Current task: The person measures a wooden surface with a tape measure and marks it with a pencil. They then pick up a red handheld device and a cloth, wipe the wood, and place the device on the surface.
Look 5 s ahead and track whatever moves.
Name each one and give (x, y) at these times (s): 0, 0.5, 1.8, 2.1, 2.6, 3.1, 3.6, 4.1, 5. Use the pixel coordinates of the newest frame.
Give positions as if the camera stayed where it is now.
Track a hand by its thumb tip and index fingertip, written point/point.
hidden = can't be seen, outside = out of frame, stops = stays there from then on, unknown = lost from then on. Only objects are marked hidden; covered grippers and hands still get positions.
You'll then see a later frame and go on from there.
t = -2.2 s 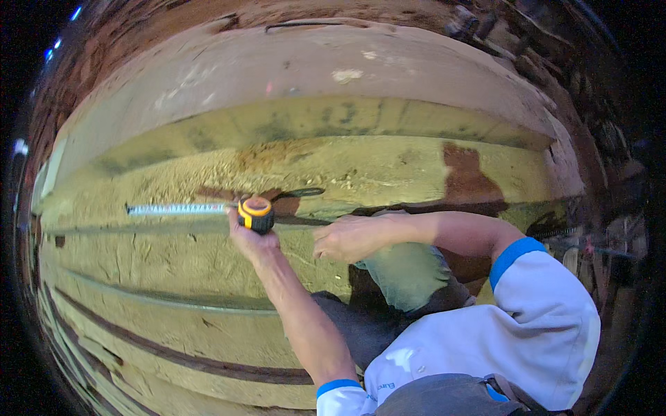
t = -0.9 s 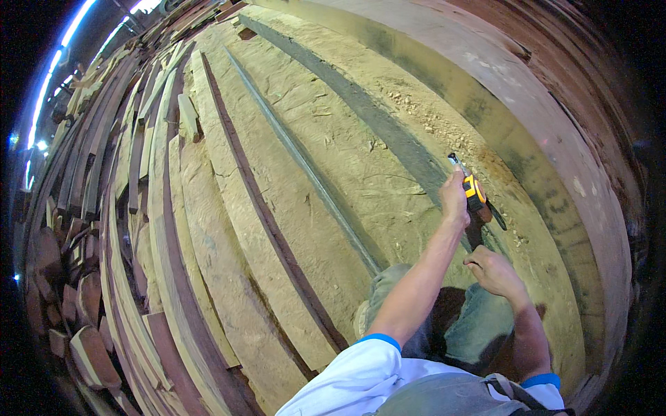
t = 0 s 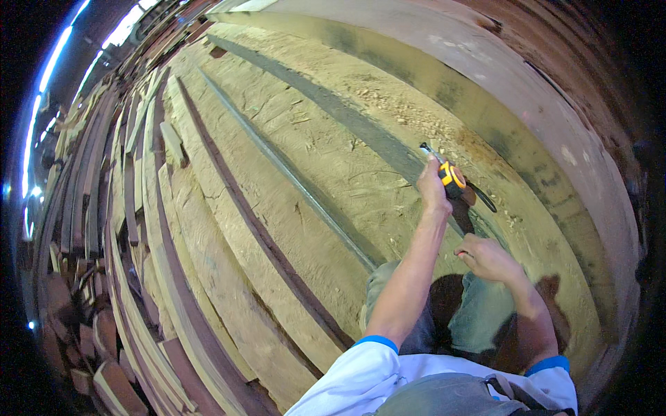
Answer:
yellow and black tape measure: (452, 179) (428, 178) (442, 186) (426, 201) (340, 357) (302, 372) (196, 207) (176, 155) (179, 47)
small red marking crayon: (457, 254) (456, 236) (450, 257) (442, 256) hidden hidden hidden hidden hidden
left hand: (426, 155)/(444, 163) (410, 153)/(427, 155) (412, 157)/(427, 160) (404, 176)/(420, 180) (325, 332)/(340, 341) (288, 348)/(302, 357) (191, 199)/(202, 202) (174, 156)/(178, 154) (180, 48)/(184, 48)
right hand: (463, 256)/(461, 254) (453, 260)/(450, 253) (448, 263)/(450, 257) (443, 263)/(446, 255) (462, 299)/(472, 293) (379, 148)/(383, 149) (307, 29)/(313, 34) (216, 33)/(219, 36) (183, 37)/(187, 42)

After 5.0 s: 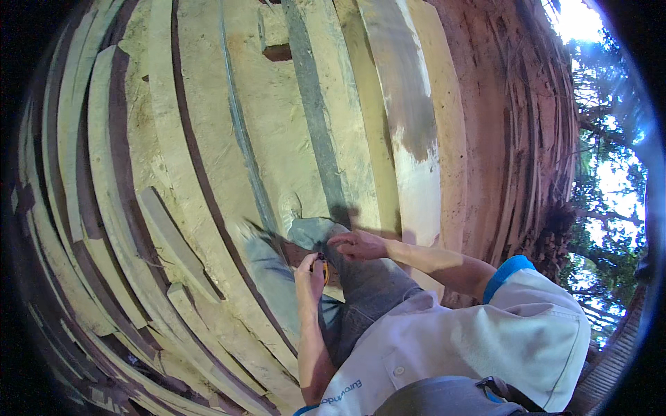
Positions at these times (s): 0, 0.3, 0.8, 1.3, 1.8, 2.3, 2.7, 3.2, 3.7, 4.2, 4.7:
yellow and black tape measure: (323, 271) (305, 223) (265, 210) (220, 206) (230, 207) (244, 200) (256, 209) (258, 109) (405, 21) stops
small red marking crayon: hidden hidden hidden hidden hidden (364, 18) (350, 1) (393, 56) (424, 110) (420, 106) (414, 86)
left hand: (317, 262)/(320, 257) (308, 223)/(304, 217) (271, 209)/(263, 197) (237, 213)/(236, 213) (238, 199)/(235, 200) (248, 191)/(246, 196) (260, 201)/(258, 206) (255, 99)/(257, 102) (406, 29)/(406, 17) (400, 28)/(407, 20) (403, 32)/(410, 26)
right hand: (339, 251)/(329, 246) (311, 219)/(304, 215) (283, 201)/(285, 205) (310, 153)/(315, 167) (325, 136)/(326, 143) (363, 21)/(365, 22) (349, 2)/(352, 2) (445, 92)/(445, 97) (424, 109)/(423, 113) stops

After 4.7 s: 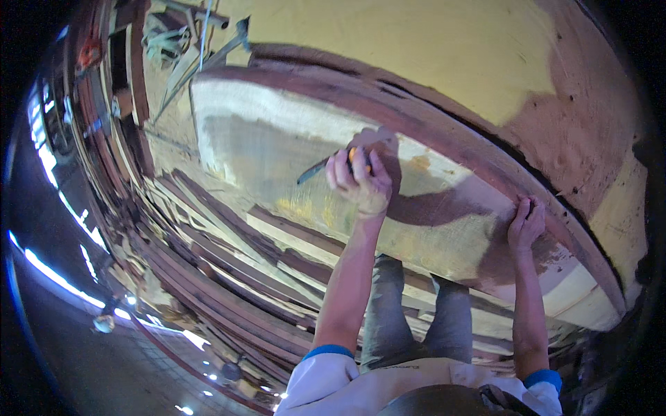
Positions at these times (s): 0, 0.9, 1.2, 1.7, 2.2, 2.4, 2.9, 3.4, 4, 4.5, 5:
yellow and black tape measure: (356, 159) (376, 305) (385, 305) (389, 305) (388, 305) (388, 304) (388, 304) (388, 303) (387, 305) (384, 301) (383, 300)
small red marking crayon: (481, 197) (402, 192) (337, 194) (310, 185) (307, 177) (311, 172) (306, 173) (309, 179) (315, 179) (331, 138) (346, 73)
left hand: (369, 153)/(357, 149) (383, 304)/(373, 298) (390, 303)/(382, 298) stops
right hand: (525, 199)/(528, 196) (403, 203)/(410, 191) (336, 199)/(340, 189) (311, 190)/(315, 182) (307, 183)/(312, 174) (310, 177)/(315, 169) (303, 179)/(306, 167) (308, 185)/(312, 175) (312, 185)/(317, 174) (328, 141)/(335, 136) (344, 77)/(349, 74)

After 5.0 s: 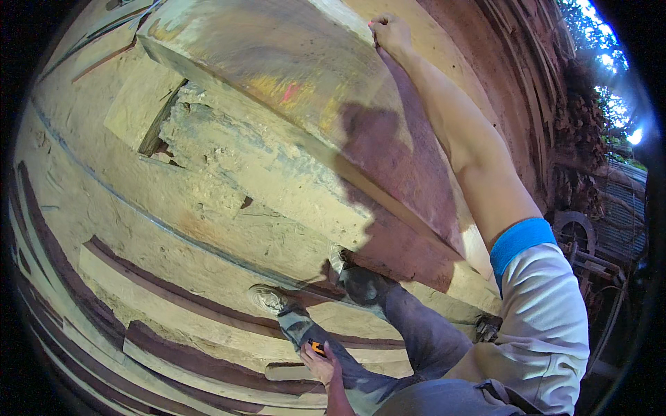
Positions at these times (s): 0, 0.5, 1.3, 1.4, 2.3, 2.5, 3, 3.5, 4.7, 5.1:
yellow and black tape measure: (317, 348) (319, 347) (322, 348) (334, 342) (310, 354) (362, 312) (289, 66) (361, 46) (322, 14) (314, 17)
small red marking crayon: (371, 23) (335, 53) (321, 315) hidden hidden hidden hidden hidden hidden hidden
left hand: (326, 344)/(307, 343) (327, 343)/(308, 342) (332, 346)/(315, 337) (343, 343)/(329, 330) (315, 346)/(304, 341) (364, 305)/(348, 305) (315, 77)/(295, 76) (312, 55)/(302, 58) (323, 23)/(313, 22) (330, 24)/(318, 22)
right hand: (369, 24)/(369, 26) (336, 52)/(337, 51) (326, 326)/(327, 322) (337, 331)/(336, 323) (496, 241)/(493, 245) (480, 249)/(475, 254) (493, 254)/(490, 254) (453, 203)/(447, 205) (468, 192)/(463, 194) (461, 186)/(457, 189)

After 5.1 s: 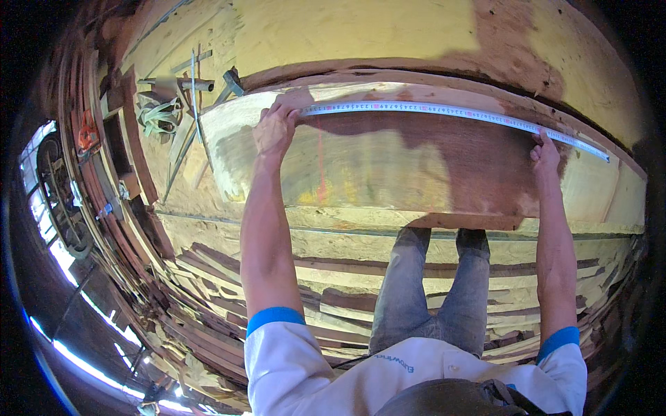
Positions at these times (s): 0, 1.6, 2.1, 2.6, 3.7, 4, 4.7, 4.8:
yellow and black tape measure: (286, 114) (279, 112) (256, 119) (260, 120) (507, 144) (570, 150) (577, 142) (578, 142)
left hand: (299, 112)/(293, 111) (286, 109)/(282, 107) (261, 112)/(257, 117) (263, 112)/(259, 119) (520, 135)/(507, 135) (580, 146)/(569, 140) (582, 143)/(575, 139) (582, 144)/(575, 139)
right hand: (542, 129)/(540, 132) (583, 182)/(578, 178) (609, 168)/(607, 167) (605, 158)/(604, 156) (549, 279)/(548, 278) (566, 299)/(565, 298) (580, 286)/(578, 286) (590, 274)/(588, 273)

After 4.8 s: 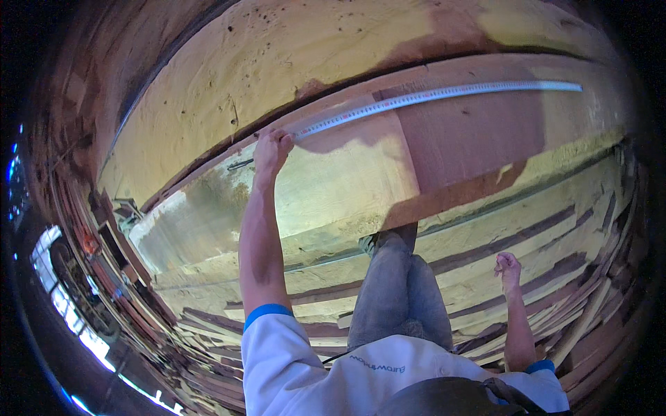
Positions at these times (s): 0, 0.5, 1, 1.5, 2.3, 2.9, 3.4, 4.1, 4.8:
yellow and black tape measure: (283, 140) (308, 126) (317, 126) (311, 129) (308, 131) (279, 156) (269, 156) (281, 149) (279, 150)
small red marking crayon: hidden (520, 221) (514, 194) (525, 198) (521, 192) (562, 117) (577, 70) (577, 74) hidden
left hand: (290, 136)/(286, 138) (317, 124)/(313, 125) (326, 123)/(321, 123) (320, 127)/(314, 126) (316, 128)/(312, 130) (277, 145)/(274, 147) (275, 149)/(272, 151) (286, 142)/(285, 146) (285, 143)/(284, 147)
right hand: (500, 257)/(499, 257) (521, 220)/(520, 220) (516, 195)/(515, 196) (529, 198)/(528, 198) (523, 189)/(522, 190) (581, 108)/(580, 109) (579, 69)/(579, 69) (578, 74)/(576, 74) (583, 183)/(582, 185)

